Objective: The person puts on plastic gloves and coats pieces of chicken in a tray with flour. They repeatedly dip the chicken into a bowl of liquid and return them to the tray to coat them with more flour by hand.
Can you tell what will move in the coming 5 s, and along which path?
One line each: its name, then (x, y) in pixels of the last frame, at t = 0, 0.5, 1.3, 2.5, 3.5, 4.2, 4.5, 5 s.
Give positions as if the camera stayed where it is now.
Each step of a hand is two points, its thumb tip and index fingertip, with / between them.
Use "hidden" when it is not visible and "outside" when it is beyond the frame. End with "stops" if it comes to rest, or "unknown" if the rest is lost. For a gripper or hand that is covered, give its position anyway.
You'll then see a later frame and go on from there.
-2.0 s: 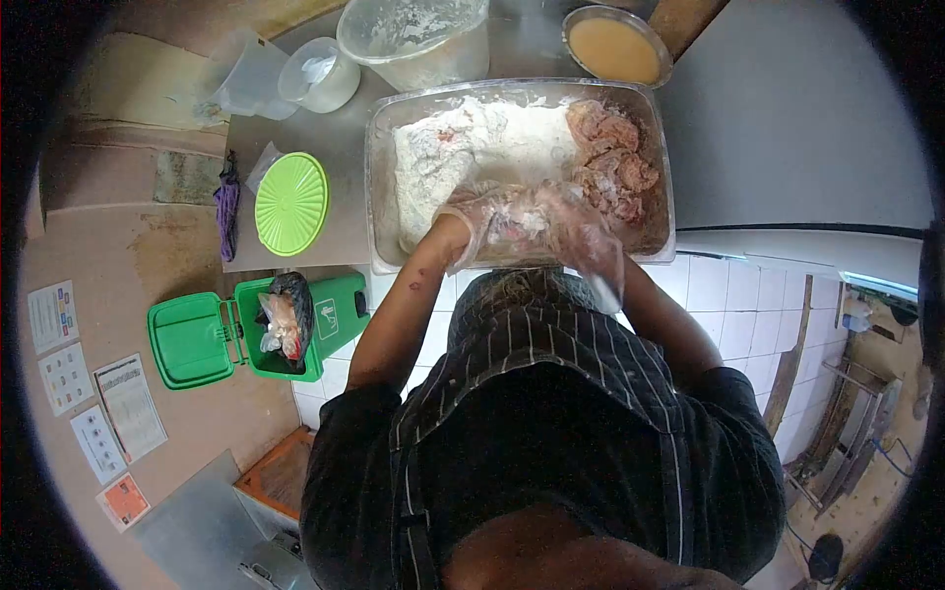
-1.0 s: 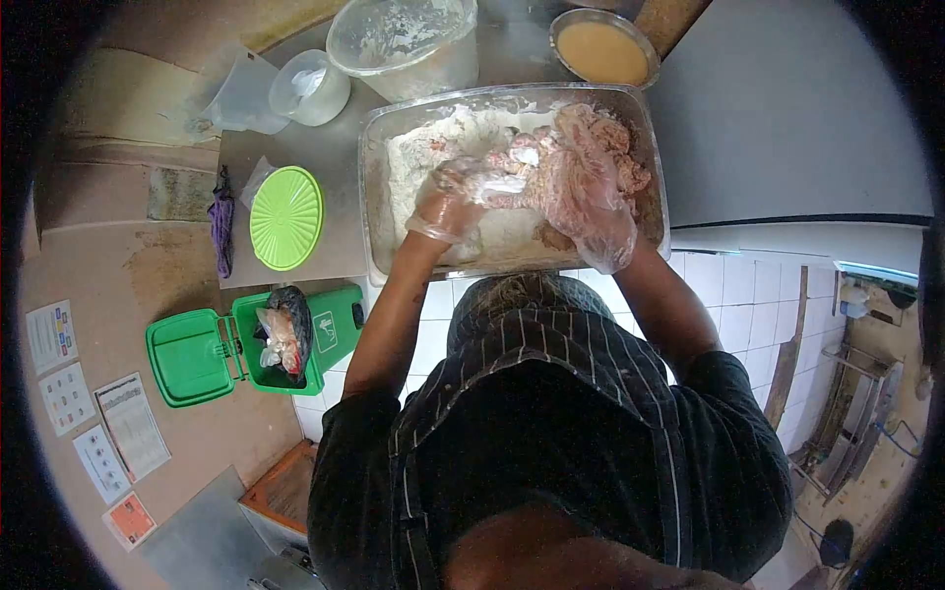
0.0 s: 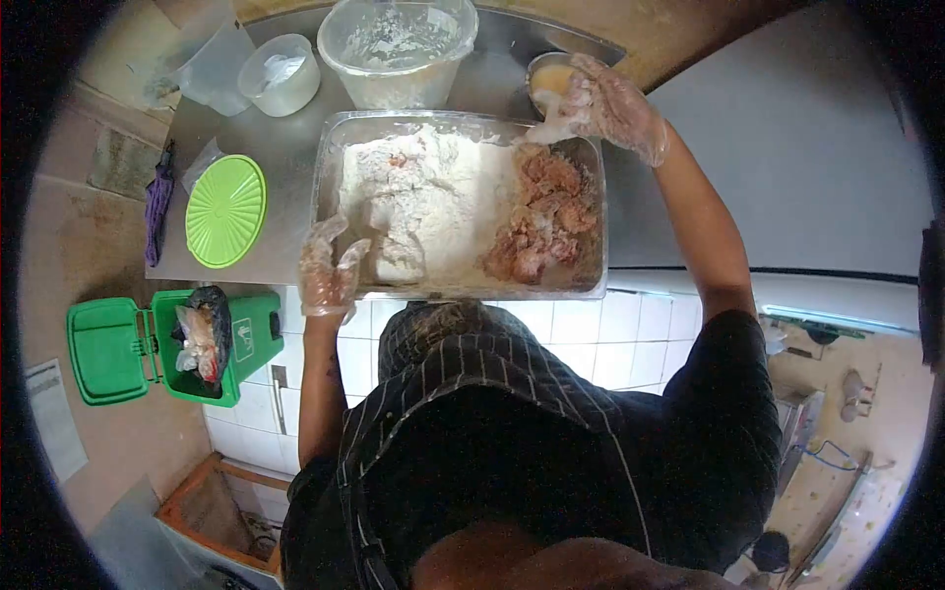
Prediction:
raw chicken piece: (569, 112) (575, 93) (557, 86) (567, 149) hidden hidden hidden hidden
raw chicken piece: (399, 164) (399, 164) (399, 164) (399, 164) (399, 164) (404, 162) (404, 169) (439, 170)
left hand: (363, 247)/(342, 224) (340, 269)/(323, 258) (352, 287)/(335, 277) (363, 248)/(356, 234) (532, 265)/(531, 253) (375, 150)/(371, 155) (390, 145)/(389, 149) (445, 182)/(432, 169)
right hand: (593, 64)/(571, 77) (592, 47)/(576, 62) (558, 46)/(556, 59) (606, 96)/(589, 108) (540, 138)/(507, 140) (430, 153)/(437, 145) (402, 174)/(410, 169) (443, 198)/(467, 151)

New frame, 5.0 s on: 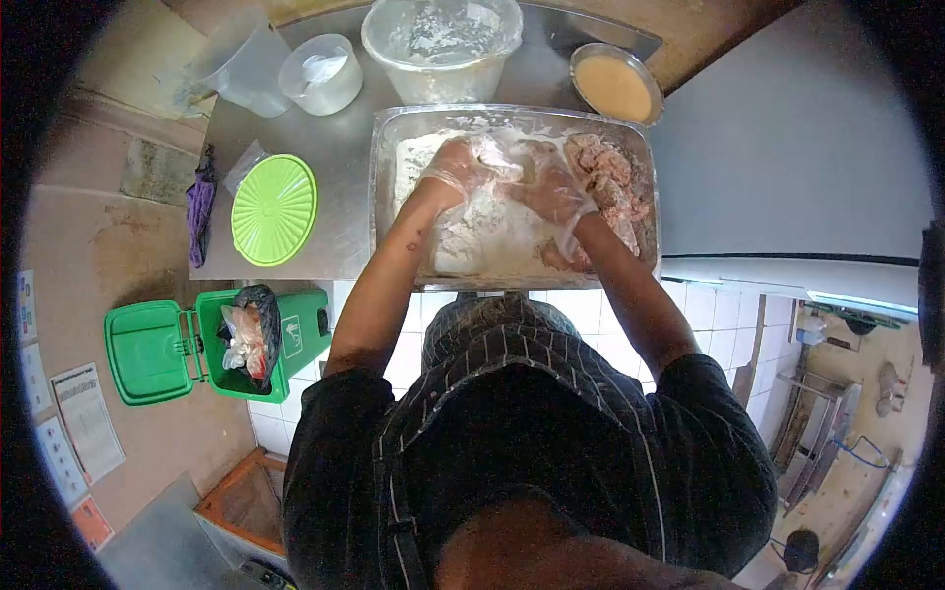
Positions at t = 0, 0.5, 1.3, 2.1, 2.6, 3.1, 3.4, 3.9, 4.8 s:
raw chicken piece: (499, 162) (542, 204) (554, 203) (566, 183) (578, 192) (594, 182) (615, 143) (631, 83) (608, 74)
left hand: (509, 174)/(492, 161) (526, 175)/(528, 155) (536, 216)/(537, 194) (533, 200)/(541, 181) (466, 172)/(461, 160) (449, 171)/(434, 161) (442, 177)/(429, 158) (420, 204)/(411, 185) (411, 224)/(401, 210)
right hand: (505, 189)/(525, 144) (573, 195)/(548, 189) (574, 184)/(548, 182) (596, 168)/(564, 155) (615, 175)/(586, 161) (630, 144)/(594, 142) (635, 96)/(608, 108) (623, 40)/(616, 62) (607, 39)/(592, 54)

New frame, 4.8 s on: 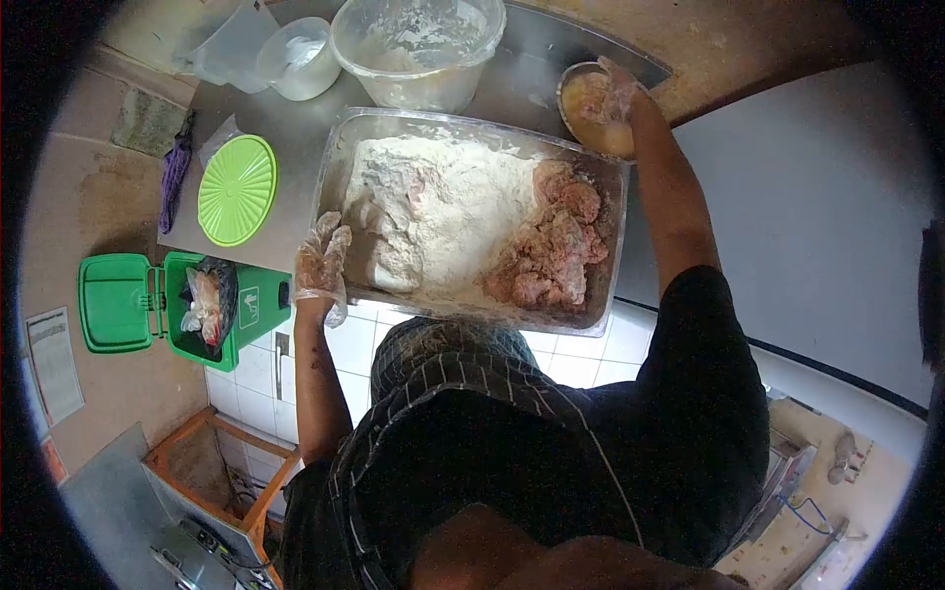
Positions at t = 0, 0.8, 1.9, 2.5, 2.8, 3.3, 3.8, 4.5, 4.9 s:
raw chicken piece: (594, 100) (617, 133) hidden (516, 185) stops
raw chicken piece: (416, 186) (416, 186) (429, 190) (452, 222) (453, 229) (458, 247) (467, 259) (451, 230) (466, 266)
left hand: (342, 240)/(338, 222) (343, 246)/(342, 219) (421, 190)/(421, 173) (437, 206)/(448, 193) (439, 211)/(449, 203) (418, 208)/(435, 198) (414, 225)/(401, 206) (430, 210)/(425, 209) (374, 229)/(376, 204)
right hand: (604, 60)/(584, 75) (667, 93)/(639, 90) (509, 208)/(507, 178) (464, 280)/(457, 233) (492, 297)/(482, 243) (493, 243)/(466, 228) (523, 265)/(493, 228) (478, 237)/(459, 217) (519, 283)/(483, 229)

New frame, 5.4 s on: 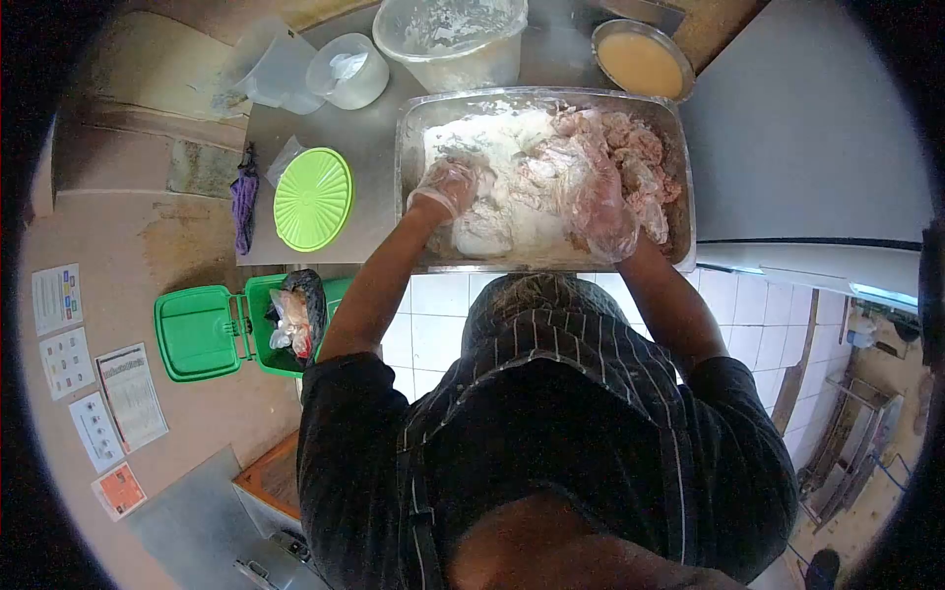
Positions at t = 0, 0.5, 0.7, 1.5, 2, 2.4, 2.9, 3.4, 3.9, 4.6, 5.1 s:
raw chicken piece: (548, 171) (555, 165) (548, 174) (632, 128) (670, 68) (656, 64) (626, 57) (636, 53) (666, 42) (605, 161) (616, 157)
left hand: (471, 187)/(478, 168) (507, 203)/(502, 176) (526, 207)/(533, 180) (414, 222)/(407, 207) (424, 227)/(413, 209) (420, 240)/(412, 226) (428, 246)/(420, 234) (425, 245)/(420, 232) (423, 239)/(416, 223) (480, 214)/(473, 204) (465, 220)/(461, 201)
right hand: (589, 169)/(561, 135) (576, 202)/(575, 134) (578, 192)/(558, 146) (628, 92)/(615, 100) (666, 22)/(650, 37) (620, 32)/(628, 40) (589, 32)/(601, 41) (614, 9)/(616, 18) (659, 5)/(651, 15) (581, 190)/(575, 163) (532, 193)/(523, 182)

